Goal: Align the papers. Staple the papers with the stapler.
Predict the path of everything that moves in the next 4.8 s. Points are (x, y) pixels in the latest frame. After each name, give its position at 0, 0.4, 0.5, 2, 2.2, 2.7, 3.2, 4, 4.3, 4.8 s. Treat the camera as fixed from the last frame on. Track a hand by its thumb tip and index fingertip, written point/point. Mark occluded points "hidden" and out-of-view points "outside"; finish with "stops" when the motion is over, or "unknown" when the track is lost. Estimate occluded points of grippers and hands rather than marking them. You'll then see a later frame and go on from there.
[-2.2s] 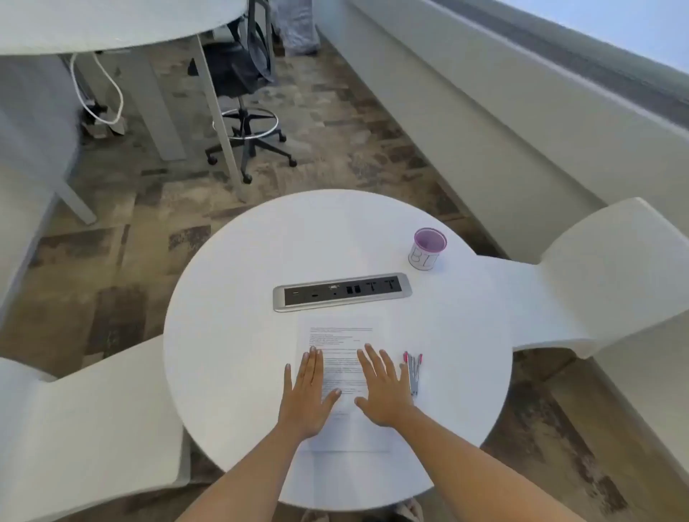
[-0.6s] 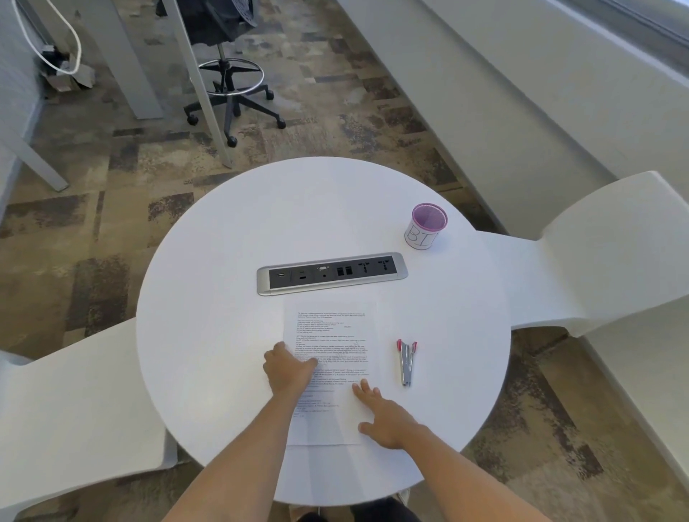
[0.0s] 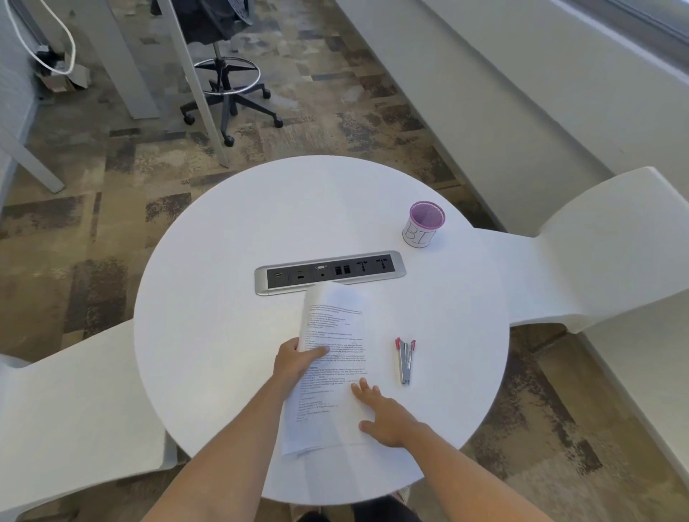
stack of printed white papers: (328, 366) (336, 349) (339, 344) (340, 320) (341, 332) (317, 333) (304, 369) (318, 377) stops
small silver and red stapler: (405, 361) (405, 361) (405, 361) (405, 361) (405, 361) (405, 361) (405, 361) (423, 380) (433, 379) (421, 388)
left hand: (331, 348)/(318, 348) (323, 324)/(321, 319) (325, 321)/(325, 314) (297, 310)/(335, 300) (302, 316)/(339, 304) (279, 349)/(305, 322) (293, 442)/(313, 408) (371, 385)/(367, 349) (386, 393)/(377, 353) (389, 395)/(377, 352)
right hand: (363, 421)/(353, 381) (373, 345)/(382, 326) (385, 318)/(398, 305) (386, 325)/(374, 317) (378, 334)/(372, 321) (375, 347)/(381, 336) (371, 391)/(374, 364) (427, 396)/(423, 382) (433, 385)/(434, 383) (424, 383)/(412, 397)

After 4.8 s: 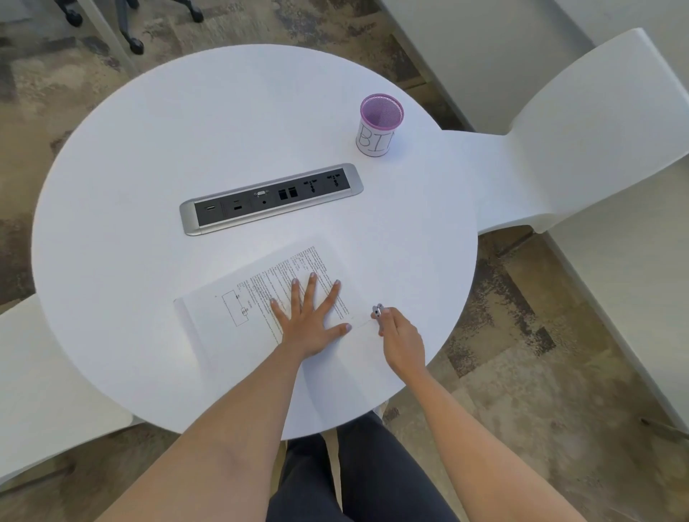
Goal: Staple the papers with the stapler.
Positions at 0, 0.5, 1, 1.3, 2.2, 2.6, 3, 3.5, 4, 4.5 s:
small silver and red stapler: (380, 316) (366, 331) (358, 321) (355, 306) (359, 316) (368, 311) (363, 325) (361, 317) (367, 319) (359, 315)
right hand: (387, 308)/(376, 324) (367, 330)/(366, 322) (365, 342)/(364, 327) (358, 316)/(365, 326) (357, 327)/(357, 319) (364, 321)/(362, 309) (366, 333)/(362, 321) (357, 324)/(358, 323) (370, 314)/(373, 324) (358, 322)/(360, 326)

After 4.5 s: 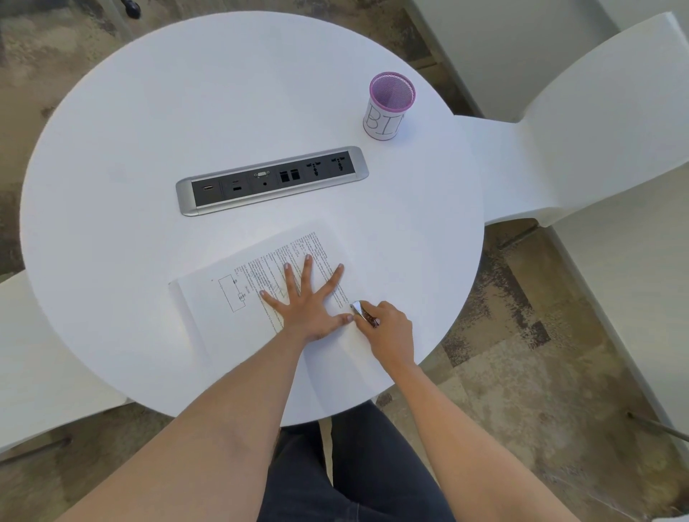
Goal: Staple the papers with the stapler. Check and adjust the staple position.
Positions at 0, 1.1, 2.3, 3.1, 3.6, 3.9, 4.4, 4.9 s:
stack of printed white papers: (265, 307) (265, 307) (265, 307) (293, 298) (254, 309) (309, 289) (309, 270) (309, 268)
small silver and red stapler: (365, 314) (361, 315) (390, 299) (386, 309) (403, 262) (442, 242) (500, 222) (449, 239)
left hand: (358, 315)/(339, 266) (358, 315)/(340, 266) (360, 322)/(339, 266) (353, 318)/(356, 288) (339, 266)/(363, 249) (331, 235)/(374, 212) (316, 196)/(347, 179) (326, 190)/(352, 185)
right hand: (358, 313)/(360, 316) (359, 313)/(358, 306) (377, 290)/(382, 303) (364, 299)/(376, 309) (377, 249)/(387, 280) (414, 212)/(423, 267) (449, 192)/(466, 246) (404, 229)/(407, 208)

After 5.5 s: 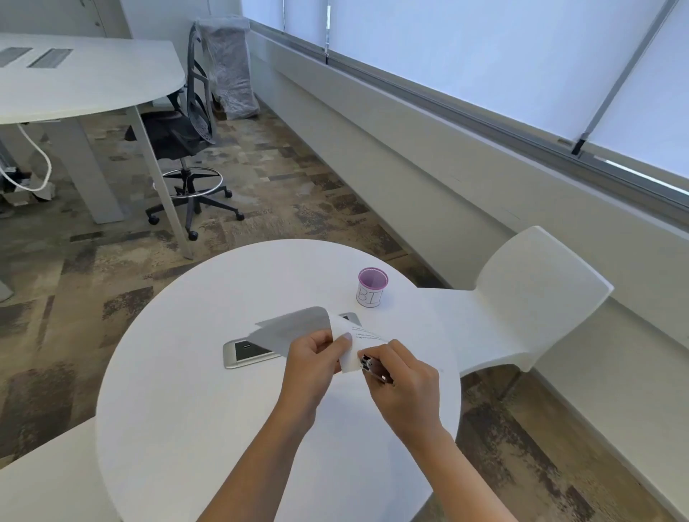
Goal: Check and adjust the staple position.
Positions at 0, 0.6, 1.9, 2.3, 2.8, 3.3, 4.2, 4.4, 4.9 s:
stack of printed white papers: (318, 326) (318, 327) (351, 368) (352, 370) (353, 383) (356, 388) (356, 371) (355, 374) (365, 395)
small silver and red stapler: (376, 369) (397, 337) (390, 358) (398, 359) (399, 359) (423, 331) (390, 339) (391, 339) (390, 331)
left hand: (349, 334)/(358, 340) (349, 324)/(354, 328) (356, 329)/(357, 352) (355, 327)/(348, 353) (350, 325)/(357, 352) (375, 351)/(374, 335) (344, 299)/(356, 316) (347, 299)/(358, 321) (359, 299)/(368, 315)
right hand: (374, 358)/(370, 360) (384, 334)/(395, 327) (380, 327)/(374, 323) (388, 329)/(385, 323) (383, 361)/(384, 352) (388, 335)/(410, 346) (375, 330)/(377, 313) (375, 329)/(377, 314) (389, 325)/(380, 315)

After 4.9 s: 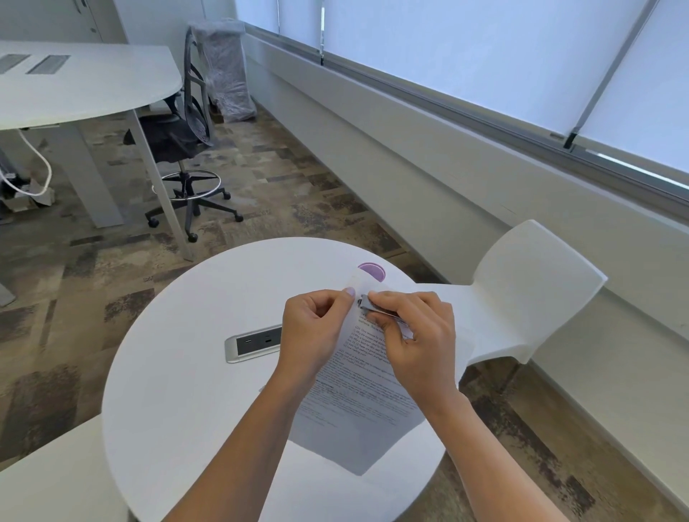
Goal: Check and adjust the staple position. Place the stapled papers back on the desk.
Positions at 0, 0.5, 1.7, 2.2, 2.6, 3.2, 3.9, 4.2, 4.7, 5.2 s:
stack of printed white papers: (361, 375) (363, 395) (280, 372) (282, 371) (289, 365) (310, 362) (316, 350) (319, 331) (307, 307) (311, 307)
small silver and red stapler: (382, 310) (387, 308) (371, 387) (374, 403) (376, 411) stops
left hand: (353, 284)/(362, 300) (352, 286)/(361, 298) (269, 320)/(280, 331) (266, 326)/(275, 331) (273, 326)/(280, 329) (297, 313)/(303, 333) (310, 304)/(319, 307) (300, 292)/(311, 300) (287, 279)/(298, 283) (287, 278)/(297, 280)
right hand: (383, 308)/(373, 299) (372, 304)/(373, 289) (370, 381)/(367, 389) (377, 397)/(378, 396) (353, 355)/(353, 351) (311, 324)/(311, 326) (320, 307)/(319, 317) (337, 298)/(337, 303) (391, 249)/(390, 251) (379, 251)/(379, 248)

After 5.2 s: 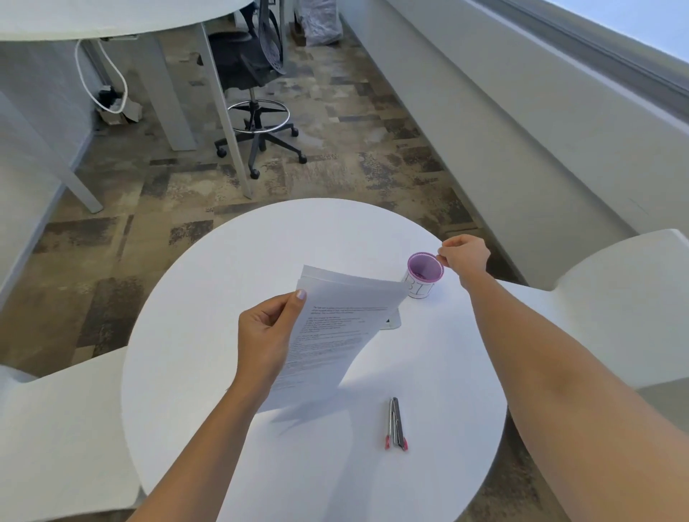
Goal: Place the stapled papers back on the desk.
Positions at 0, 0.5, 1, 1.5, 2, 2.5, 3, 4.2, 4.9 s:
stack of printed white papers: (325, 336) (327, 326) (332, 314) (362, 304) (305, 315) (322, 363) (301, 378) (310, 394) (315, 393)
left hand: (302, 290)/(314, 295) (303, 284)/(313, 289) (308, 279)/(322, 286) (299, 253)/(318, 258) (202, 293)/(218, 296) (223, 344)/(216, 333) (252, 385)/(246, 378) (264, 412)/(257, 402) (264, 411)/(255, 403)
right hand: (441, 250)/(443, 246) (446, 249)/(445, 245) (421, 291)/(418, 288) (402, 343)/(374, 351) (371, 373)/(374, 356) (409, 377)/(409, 361) (369, 389)/(368, 375) (369, 405)/(367, 397) (384, 398)/(377, 395)

